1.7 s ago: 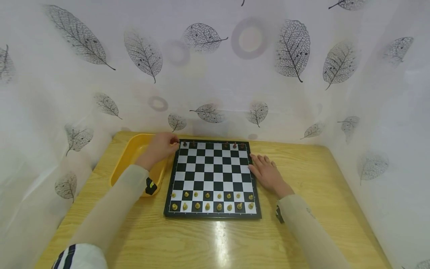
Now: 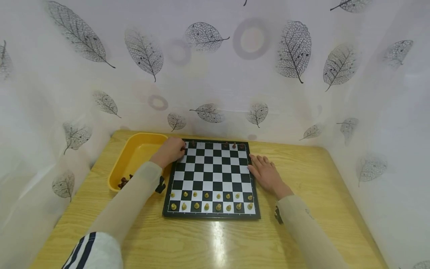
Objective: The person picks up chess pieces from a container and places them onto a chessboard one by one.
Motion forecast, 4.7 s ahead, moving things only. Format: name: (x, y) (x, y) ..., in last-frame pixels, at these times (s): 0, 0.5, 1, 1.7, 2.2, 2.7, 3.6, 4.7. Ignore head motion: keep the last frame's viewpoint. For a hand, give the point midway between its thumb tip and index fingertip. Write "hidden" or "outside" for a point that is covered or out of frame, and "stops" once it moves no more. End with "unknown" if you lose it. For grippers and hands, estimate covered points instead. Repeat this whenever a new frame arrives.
dark brown chess pawn: hidden hidden hidden hidden hidden hidden (135, 167) (148, 151)
left hand: (184, 151) (183, 151) (183, 149) (159, 137) (142, 150) (137, 163) (140, 170) (151, 152)

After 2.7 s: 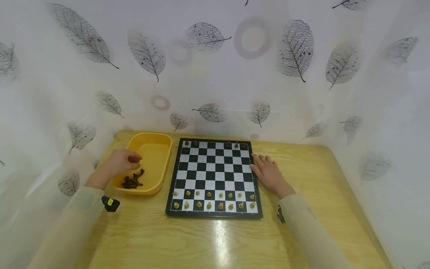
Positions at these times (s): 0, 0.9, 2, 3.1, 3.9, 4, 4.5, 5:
dark brown chess pawn: hidden (139, 167) (151, 150) (188, 144) (191, 147) stops
left hand: (140, 162) (143, 169) (154, 152) (190, 144) (194, 148) stops

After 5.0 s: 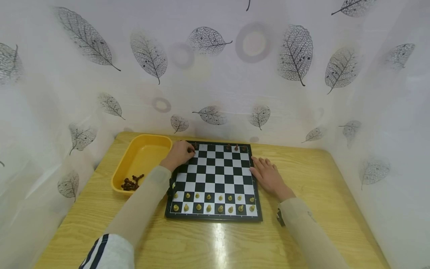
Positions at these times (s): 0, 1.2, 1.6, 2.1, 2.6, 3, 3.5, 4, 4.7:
tall dark brown chess queen: (140, 177) (140, 177) (140, 177) (140, 177) (140, 178) (141, 174) (140, 160) (148, 150) (175, 140)
left hand: (194, 152) (156, 147) (144, 160) (141, 171) (140, 181) (141, 176) (143, 160) (152, 150) (179, 142)

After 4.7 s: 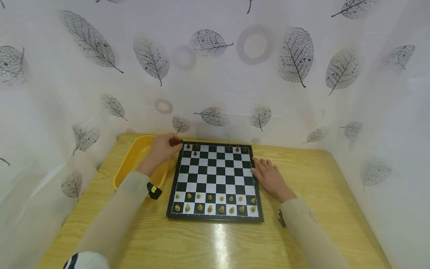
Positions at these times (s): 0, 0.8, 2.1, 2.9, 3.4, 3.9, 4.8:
tall dark brown chess queen: (177, 140) (205, 141) (212, 144) stops
left hand: (181, 143) (208, 142) (214, 147) (214, 147) (213, 148) (213, 146) (174, 139)

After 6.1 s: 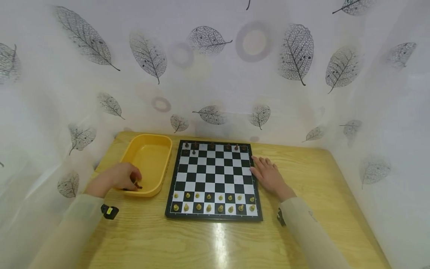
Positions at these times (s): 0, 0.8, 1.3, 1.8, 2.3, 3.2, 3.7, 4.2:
dark brown chess bishop: (134, 182) (141, 176) (142, 175) (144, 163) (151, 151) (178, 138) (192, 136) (198, 135)
left hand: (138, 187) (142, 178) (142, 180) (147, 165) (154, 153) (183, 141) (196, 139) (201, 137)

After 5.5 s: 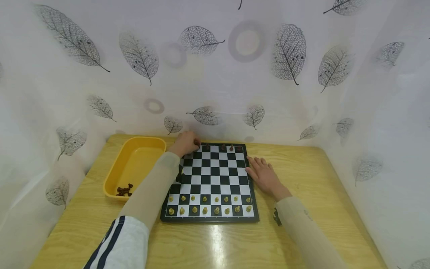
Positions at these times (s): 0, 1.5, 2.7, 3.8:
left hand: (199, 146) (180, 135) (135, 176) (136, 191)

